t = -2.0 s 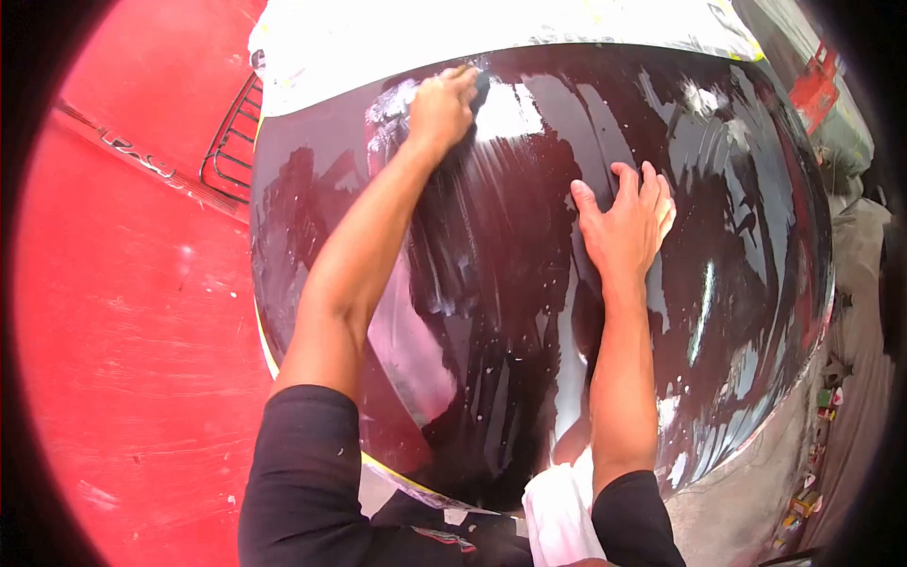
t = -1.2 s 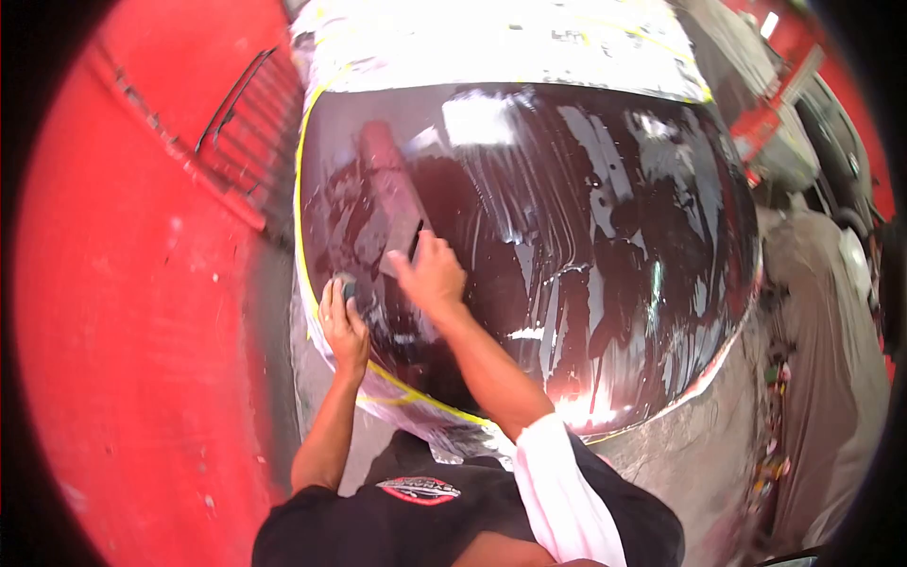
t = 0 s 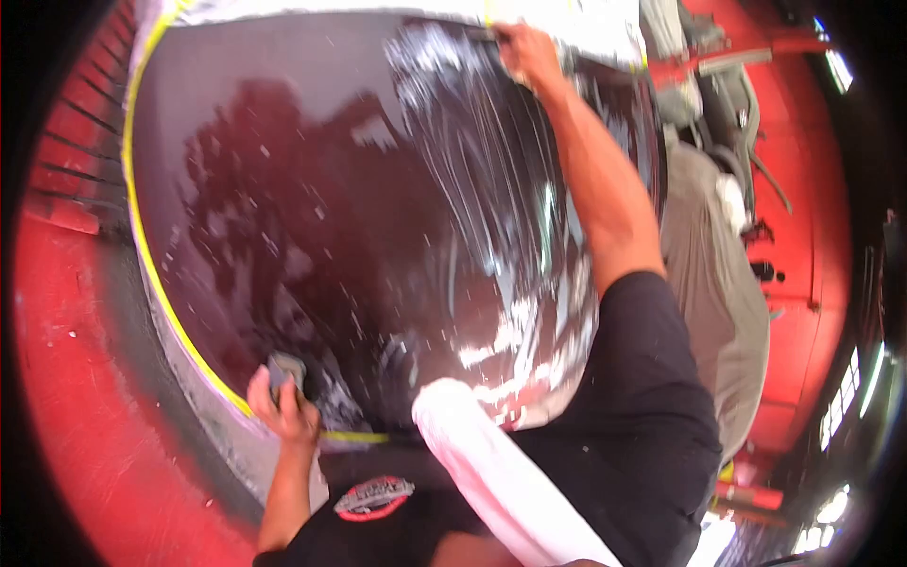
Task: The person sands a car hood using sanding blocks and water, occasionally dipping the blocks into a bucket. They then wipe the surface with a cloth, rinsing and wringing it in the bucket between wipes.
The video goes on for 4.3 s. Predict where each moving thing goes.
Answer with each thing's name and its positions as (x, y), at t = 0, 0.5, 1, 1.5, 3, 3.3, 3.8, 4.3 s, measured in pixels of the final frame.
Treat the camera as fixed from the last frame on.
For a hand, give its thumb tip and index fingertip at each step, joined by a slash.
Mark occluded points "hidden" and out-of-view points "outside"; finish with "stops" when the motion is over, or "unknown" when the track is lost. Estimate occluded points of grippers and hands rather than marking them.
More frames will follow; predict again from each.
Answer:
flat dark rubber squeegee block: (500, 38) (555, 336) (520, 445) (606, 323) (506, 458) (529, 435) (429, 79) (385, 44)
left hand: (288, 381)/(286, 373) (296, 372)/(292, 360) (299, 365)/(292, 350) (291, 371)/(285, 357) (299, 365)/(291, 352) (306, 372)/(303, 361) stops
right hand: (507, 46)/(490, 29) (548, 350)/(548, 332) (520, 448)/(516, 438) (606, 332)/(615, 307) (511, 458)/(506, 449) (529, 442)/(533, 427) (458, 106)/(443, 63) (412, 53)/(388, 30)

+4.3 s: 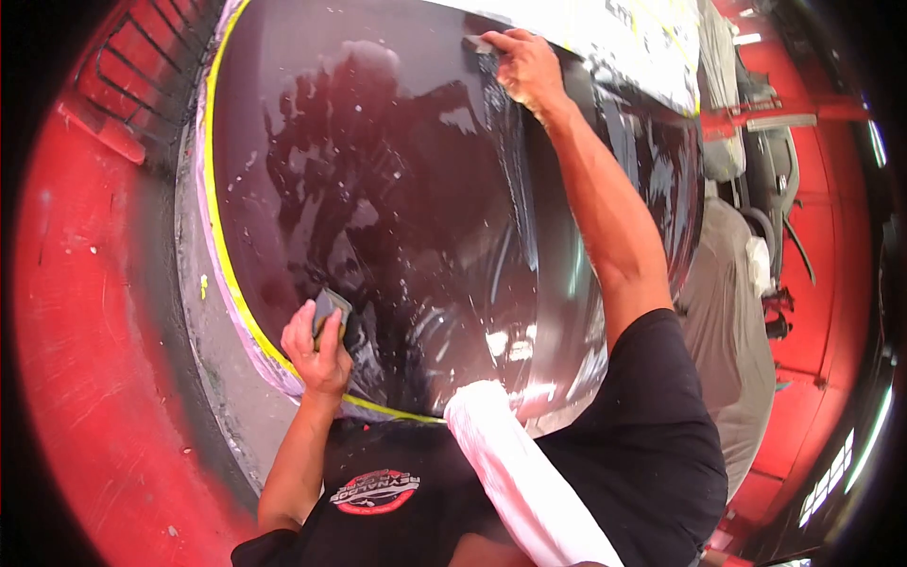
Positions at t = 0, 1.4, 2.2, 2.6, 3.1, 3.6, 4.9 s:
small sanding block wrapped in grey sandpaper: (330, 310) (498, 424) (529, 479) (521, 440) (496, 415) (518, 418) hidden
flat dark rubber squeegee block: (480, 45) (537, 465) (519, 465) (481, 398) (467, 388) (471, 383) (458, 383)
left hand: (335, 324)/(339, 308) (499, 429)/(489, 412) (524, 461)/(526, 462) (485, 396)/(483, 389) (469, 386)/(470, 378) (469, 375)/(484, 365) (460, 380)/(467, 369)
right hand: (500, 59)/(483, 33) (538, 463)/(540, 457) (532, 487)/(515, 467) (513, 440)/(504, 439) (494, 411)/(491, 412) (513, 419)/(527, 414) (456, 427)/(459, 426)

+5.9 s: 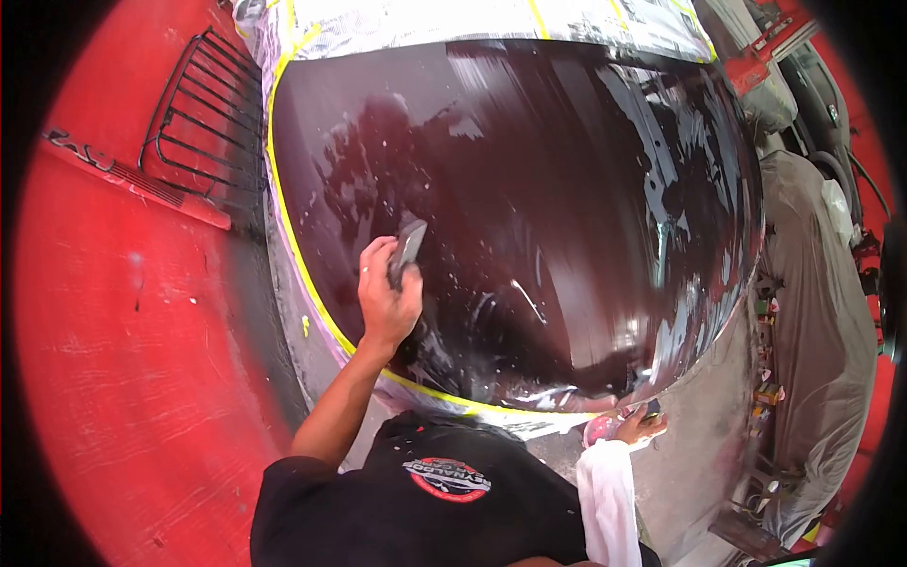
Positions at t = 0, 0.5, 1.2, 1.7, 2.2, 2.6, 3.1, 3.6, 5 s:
small sanding block wrapped in grey sandpaper: (651, 410) (639, 445) (657, 458) (688, 329) (673, 228) (693, 258) (692, 243) (549, 147) (440, 80)
flat dark rubber squeegee block: (407, 251) (435, 34) (618, 371) (348, 142) (353, 117) (353, 111) (355, 104) (355, 106) (364, 98)
left hand: (410, 261)/(398, 237) (427, 38)/(430, 24) (600, 375)/(617, 356) (349, 134)/(324, 138) (353, 111)/(334, 116) (358, 102)/(337, 106) (351, 102)/(336, 104) (348, 107)/(327, 114) (354, 99)/(339, 102)
right hand: (648, 403)/(662, 410) (638, 391)/(652, 399) (657, 442)/(664, 450) (684, 321)/(699, 320) (666, 229)/(686, 224) (694, 250)/(704, 255) (689, 238)/(699, 240) (555, 164)/(552, 140) (461, 99)/(441, 81)

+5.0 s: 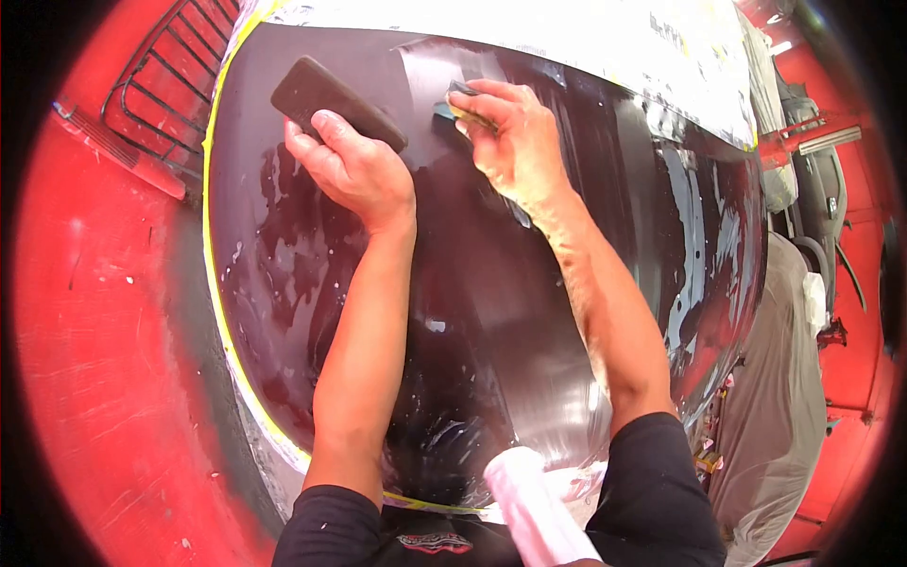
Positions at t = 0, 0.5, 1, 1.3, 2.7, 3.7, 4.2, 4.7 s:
small sanding block wrapped in grey sandpaper: (465, 105) (498, 193) (467, 107) (476, 130) (493, 129) (492, 181) (458, 94) (491, 184)
flat dark rubber squeegee block: (336, 108) (340, 105) (339, 102) (341, 102) (350, 102) stops
left hand: (315, 109)/(297, 105) (320, 107)/(296, 109) (323, 105)/(301, 104) (326, 103)/(304, 101) (331, 99)/(308, 103) stops
right hand: (488, 142)/(467, 108) (499, 197)/(492, 169) (483, 124)/(469, 96) (500, 149)/(473, 122) (520, 150)/(496, 127) (513, 186)/(489, 161) (476, 129)/(465, 103) (486, 181)/(479, 155)

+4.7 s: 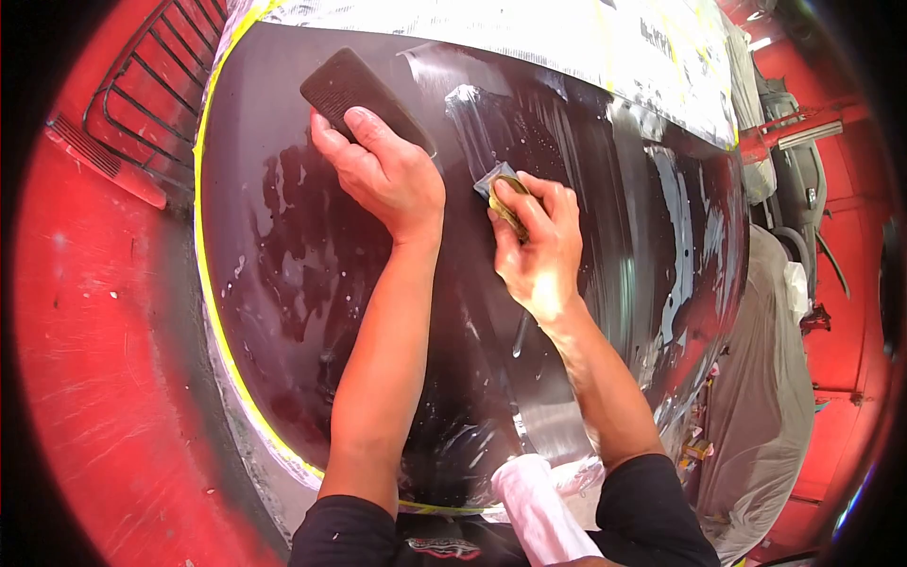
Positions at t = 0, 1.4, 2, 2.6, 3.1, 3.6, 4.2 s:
small sanding block wrapped in grey sandpaper: (503, 194) (490, 176) (481, 138) (522, 173) (514, 130) (529, 177) (560, 319)
right hand: (498, 192)/(492, 166) (501, 174)/(482, 152) (505, 165)/(485, 144) (538, 186)/(523, 164) (538, 176)/(523, 159) (546, 203)/(532, 181) (571, 333)/(565, 310)

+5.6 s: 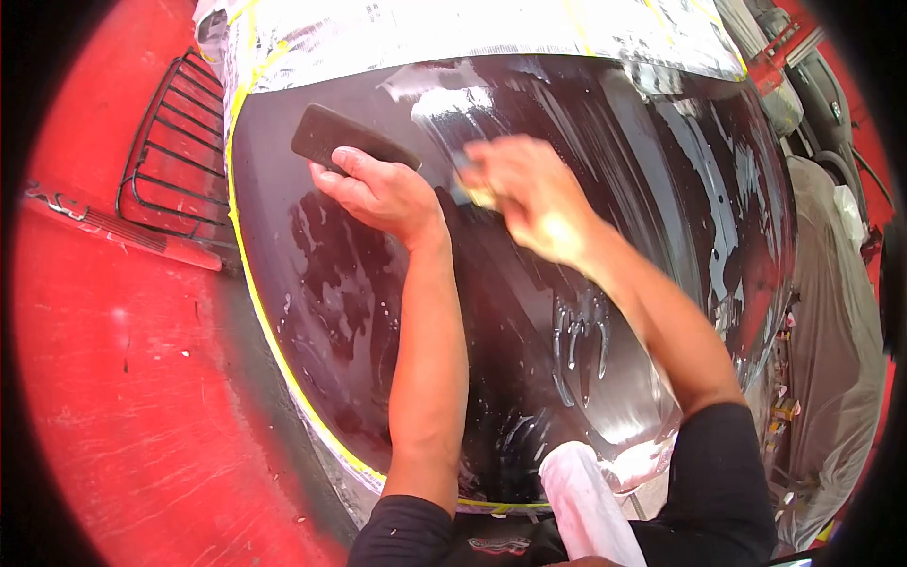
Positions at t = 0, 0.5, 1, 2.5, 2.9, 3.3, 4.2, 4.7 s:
small sanding block wrapped in grey sandpaper: (476, 184) (426, 102) (449, 139) (482, 144) (518, 157) (499, 132) (520, 225) (554, 254)
right hand: (495, 178)/(470, 168) (461, 116)/(436, 103) (466, 134)/(440, 124) (517, 157)/(487, 143) (547, 165)/(513, 150) (531, 145)/(500, 127) (546, 223)/(514, 208) (568, 253)/(542, 236)

